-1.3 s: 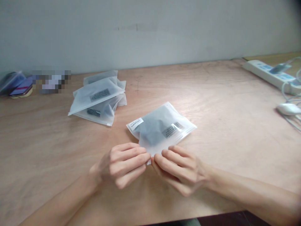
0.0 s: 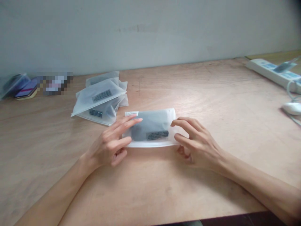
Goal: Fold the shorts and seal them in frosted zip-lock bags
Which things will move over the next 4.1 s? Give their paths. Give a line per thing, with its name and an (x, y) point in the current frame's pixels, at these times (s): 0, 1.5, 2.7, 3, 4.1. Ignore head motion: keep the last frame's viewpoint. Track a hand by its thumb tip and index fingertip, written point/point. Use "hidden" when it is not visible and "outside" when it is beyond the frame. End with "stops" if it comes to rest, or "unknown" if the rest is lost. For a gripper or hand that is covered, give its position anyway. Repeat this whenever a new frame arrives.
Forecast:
frosted zip-lock bag: (150, 128) (91, 98) (92, 102) (92, 102) (88, 117)
black shorts: (150, 127) (86, 100) (90, 104) (90, 104) (86, 117)
left hand: (124, 144)/(125, 150) (77, 107)/(78, 93) unknown
right hand: (180, 145)/(176, 142) (167, 143)/(159, 124) (163, 151)/(157, 127) unknown

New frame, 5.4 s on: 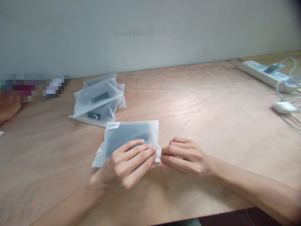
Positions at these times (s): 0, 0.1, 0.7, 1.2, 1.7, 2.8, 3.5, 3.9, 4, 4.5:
frosted zip-lock bag: (129, 142) (129, 143) (129, 142) (128, 142) (141, 126) (152, 117) (152, 122) (154, 124) stops
black shorts: (128, 139) (128, 139) (127, 139) (127, 139) (140, 126) (150, 117) (149, 123) (152, 128) (153, 129) (158, 147)
left hand: (151, 161)/(156, 159) (152, 163)/(157, 163) (151, 162)/(156, 164) (150, 160)/(155, 162) (137, 141)/(142, 142) (132, 133)/(134, 133) (137, 142)/(142, 144) (141, 143)/(148, 126) (141, 143)/(147, 125) (141, 144)/(145, 126)
right hand: (164, 160)/(164, 163) (164, 164)/(163, 167) (164, 167)/(165, 171) (166, 164)/(166, 169) (178, 137)/(174, 141) (167, 145)/(159, 139) (159, 153)/(155, 134) (160, 148)/(158, 136) (162, 146)/(161, 141) (170, 161)/(169, 164)

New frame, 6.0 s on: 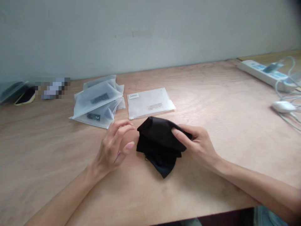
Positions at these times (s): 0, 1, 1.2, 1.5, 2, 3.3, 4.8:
black shorts: (161, 143) (164, 134) (163, 135) (163, 134) (157, 131) (152, 131) (160, 162)
left hand: (132, 141)/(136, 129) (144, 162)/(151, 149) (145, 168)/(154, 153) (144, 159)/(149, 147) (126, 129)/(118, 138) (125, 127)/(126, 123) (94, 205)/(109, 192)
right hand: (172, 130)/(168, 135) (165, 147)/(159, 137) (172, 141)/(160, 131) (179, 131)/(173, 114) (190, 116)/(189, 104) (180, 117)/(174, 110) (250, 196)/(219, 183)

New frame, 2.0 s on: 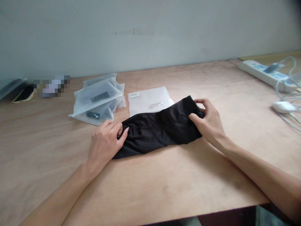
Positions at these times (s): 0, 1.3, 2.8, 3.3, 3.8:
black shorts: (158, 130) (153, 130) (161, 161) (165, 164) (166, 165)
left hand: (126, 128)/(119, 137) (126, 126)/(127, 122) (95, 204)/(109, 190) (133, 152)/(140, 142) (141, 170)/(150, 137)
right hand: (191, 115)/(190, 103) (181, 116)/(175, 109) (251, 195)/(220, 182) (174, 130)/(171, 128) (170, 145)/(163, 122)

